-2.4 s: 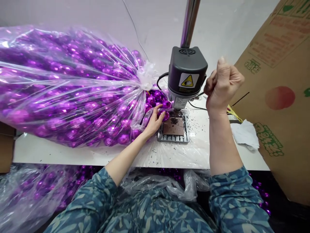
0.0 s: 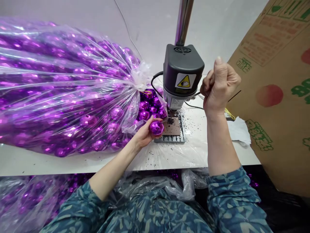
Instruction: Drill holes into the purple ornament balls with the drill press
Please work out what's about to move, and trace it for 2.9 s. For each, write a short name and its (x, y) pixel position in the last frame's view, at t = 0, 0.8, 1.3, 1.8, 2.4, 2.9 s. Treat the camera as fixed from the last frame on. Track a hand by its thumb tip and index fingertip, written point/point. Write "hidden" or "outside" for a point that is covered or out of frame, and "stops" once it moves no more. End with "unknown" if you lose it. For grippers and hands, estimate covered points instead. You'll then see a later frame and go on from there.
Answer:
shiny purple ornament ball: (156, 128) (161, 136) (159, 137) (168, 142) (162, 145) (158, 148)
left hand: (154, 115)/(162, 120) (162, 125)/(164, 121) (161, 124)/(166, 131) (172, 134)/(173, 137) (165, 155)/(169, 145) (161, 117)/(163, 112)
right hand: (226, 52)/(214, 85) (221, 57)/(212, 84) (225, 63)/(215, 87) (230, 61)/(212, 87) (232, 51)/(214, 81) (240, 58)/(212, 81)

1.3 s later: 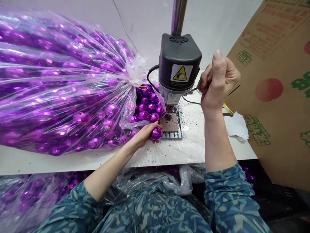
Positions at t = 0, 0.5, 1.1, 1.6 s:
shiny purple ornament ball: (157, 133) (166, 138) (160, 142) (156, 144)
left hand: (159, 120)/(163, 127) (170, 130)/(171, 133) (163, 151)/(167, 142) (159, 113)/(161, 108)
right hand: (225, 51)/(213, 80) (230, 49)/(210, 79) (233, 36)/(212, 73) (241, 44)/(211, 73)

